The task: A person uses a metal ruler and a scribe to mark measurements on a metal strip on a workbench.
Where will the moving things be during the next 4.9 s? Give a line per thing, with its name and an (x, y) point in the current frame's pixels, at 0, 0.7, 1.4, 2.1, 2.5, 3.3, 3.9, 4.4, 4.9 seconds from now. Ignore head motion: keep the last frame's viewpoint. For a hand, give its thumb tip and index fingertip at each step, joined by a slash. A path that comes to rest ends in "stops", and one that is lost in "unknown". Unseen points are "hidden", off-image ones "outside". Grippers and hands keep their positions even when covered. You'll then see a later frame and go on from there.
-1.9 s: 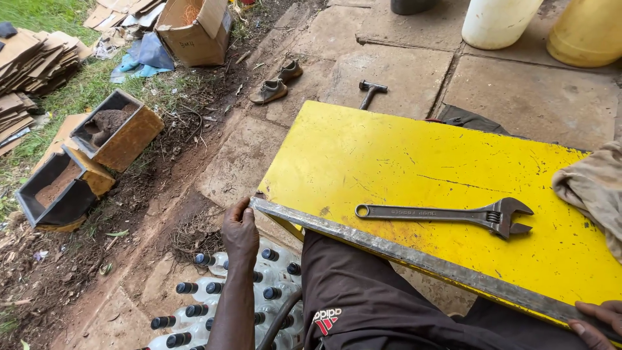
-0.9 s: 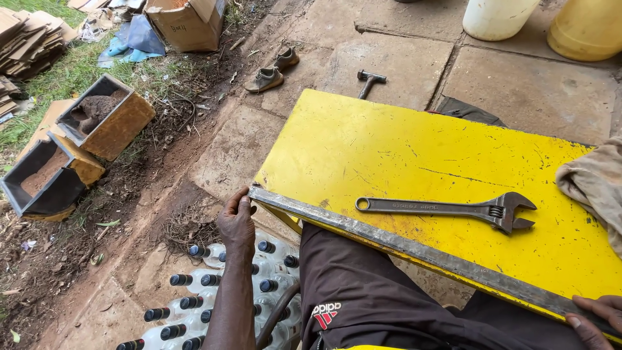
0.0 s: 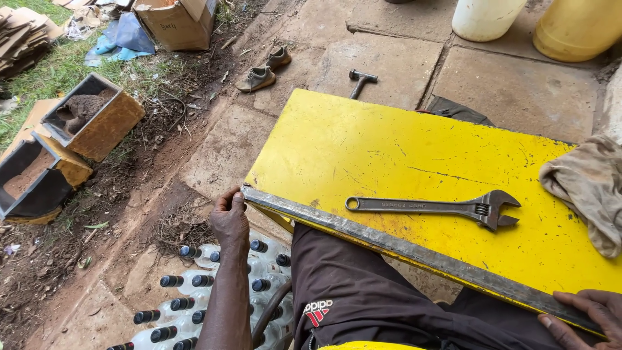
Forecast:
long mottled metal strip: (416, 253) (410, 252) (408, 252) (388, 247) (369, 238) (366, 238) (367, 239) (382, 244) (398, 250)
left hand: (238, 194)/(238, 188) (239, 194)/(229, 183) (338, 234)/(344, 227) (339, 236)/(343, 231) (328, 238)/(335, 230) (321, 240)/(330, 227) (325, 239)/(332, 229) (336, 236)/(338, 230) (340, 234)/(343, 224)
right hand: (548, 317)/(559, 295) (552, 320)/(548, 293) (557, 324)/(553, 296) (547, 321)/(547, 301) (542, 316)/(540, 292) (537, 315)/(539, 292) (538, 314)/(541, 290) (543, 316)/(543, 295) (546, 317)/(544, 299)

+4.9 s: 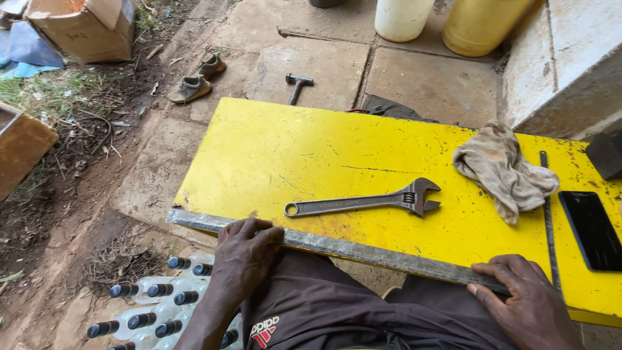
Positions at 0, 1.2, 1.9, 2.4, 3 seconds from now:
long mottled metal strip: (340, 249) (337, 257) (335, 261) stops
left hand: (281, 243)/(282, 232) (279, 240)/(277, 249) (281, 258)/(281, 246) (268, 249)/(271, 251) (264, 257)/(275, 245)
right hand: (473, 287)/(470, 271) (483, 267)/(477, 262) (479, 257)/(474, 252) (476, 253)/(471, 244) (473, 249)/(471, 244)

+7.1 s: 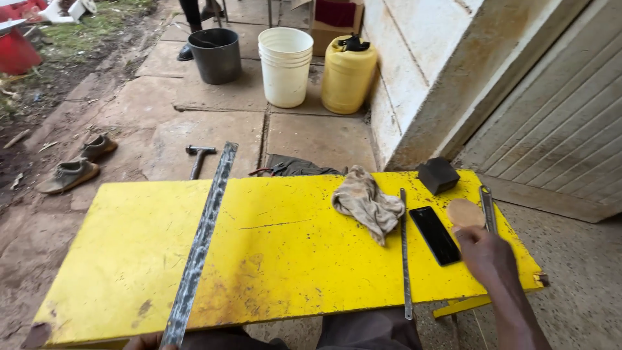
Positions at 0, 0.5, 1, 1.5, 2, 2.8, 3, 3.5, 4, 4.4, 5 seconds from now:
long mottled metal strip: hidden (147, 272) (190, 259) (193, 258) (213, 262) (228, 263) (232, 258) (232, 248) (229, 246) (226, 244) (236, 246)
thin dark hacksaw blade: (405, 253) (405, 253) (405, 253) (405, 253) (376, 263) (401, 271) (430, 259) (429, 205) (426, 195) (333, 254) (272, 247)
right hand: (452, 228)/(455, 241) (385, 237)/(396, 249) (363, 202)/(375, 198) (415, 223)/(416, 223) (390, 232)/(400, 222) (417, 297)/(433, 269) (444, 294)/(452, 265) (417, 225)/(442, 211) (411, 226)/(442, 198) (325, 274)/(331, 287) (289, 267)/(283, 256)

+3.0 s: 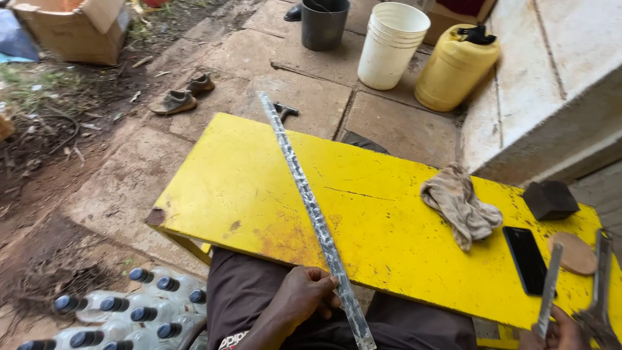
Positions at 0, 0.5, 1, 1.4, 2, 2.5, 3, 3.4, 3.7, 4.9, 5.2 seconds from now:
long mottled metal strip: (317, 218) (311, 209) (306, 207) (307, 204) (317, 209) (319, 208) (314, 203) (312, 201) (312, 201) (309, 197) (309, 196)
thin dark hacksaw blade: (550, 289) (585, 231) (574, 220) (456, 246) (382, 219) (347, 205) (315, 192) (308, 187) (303, 188) hidden hidden
left hand: (337, 278)/(339, 292) (328, 286)/(334, 269) (328, 284)/(334, 269) (326, 266)/(324, 240) (340, 295)/(343, 253) (354, 287)/(348, 248) (309, 198)/(303, 182) (310, 195)/(300, 171) (314, 202)/(304, 178) (292, 189)/(303, 177) (292, 188)/(304, 176)
right hand: (519, 331)/(539, 304) (513, 249)/(546, 244) (503, 248)/(549, 230) (409, 263)/(405, 278) (366, 244)/(361, 233) (336, 228)/(335, 212) (332, 223)/(332, 208) (328, 216)/(325, 197) (323, 201)/(318, 188) (322, 215)/(316, 201) (318, 211)/(315, 197)

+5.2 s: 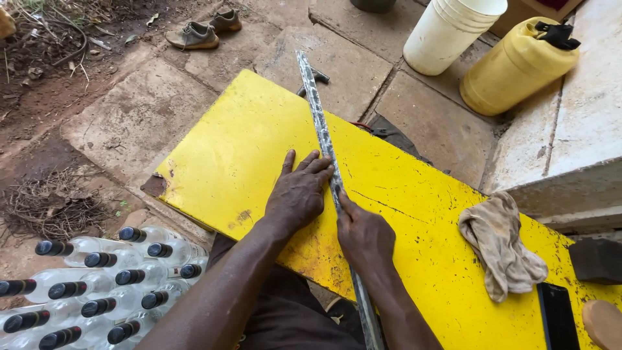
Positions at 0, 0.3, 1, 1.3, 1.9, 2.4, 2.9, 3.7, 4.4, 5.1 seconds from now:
left hand: (321, 182)/(336, 169) (321, 182)/(336, 168) (324, 184)/(335, 164) (327, 181)/(331, 161) (338, 166)/(308, 130) (329, 160)/(312, 137) (329, 159)/(311, 137) (328, 161)/(312, 133) (330, 159)/(313, 139) (328, 159)/(311, 139)
right hand: (344, 215)/(343, 197) (346, 208)/(346, 190) (342, 215)/(344, 196) (347, 224)/(350, 205) (354, 255)/(351, 230) (351, 221)/(342, 202) (350, 223)/(342, 203) (344, 213)/(342, 194) (347, 213)/(341, 195) (348, 230)/(341, 211)

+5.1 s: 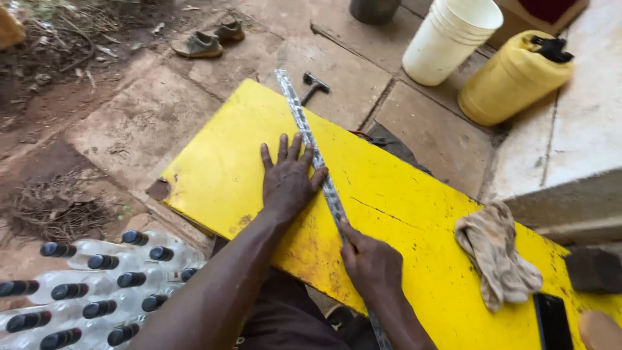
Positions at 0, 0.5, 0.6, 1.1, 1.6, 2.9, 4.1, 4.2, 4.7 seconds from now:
thin dark hacksaw blade: hidden hidden hidden (341, 214) hidden (345, 225) (342, 228) (341, 221) (344, 226)

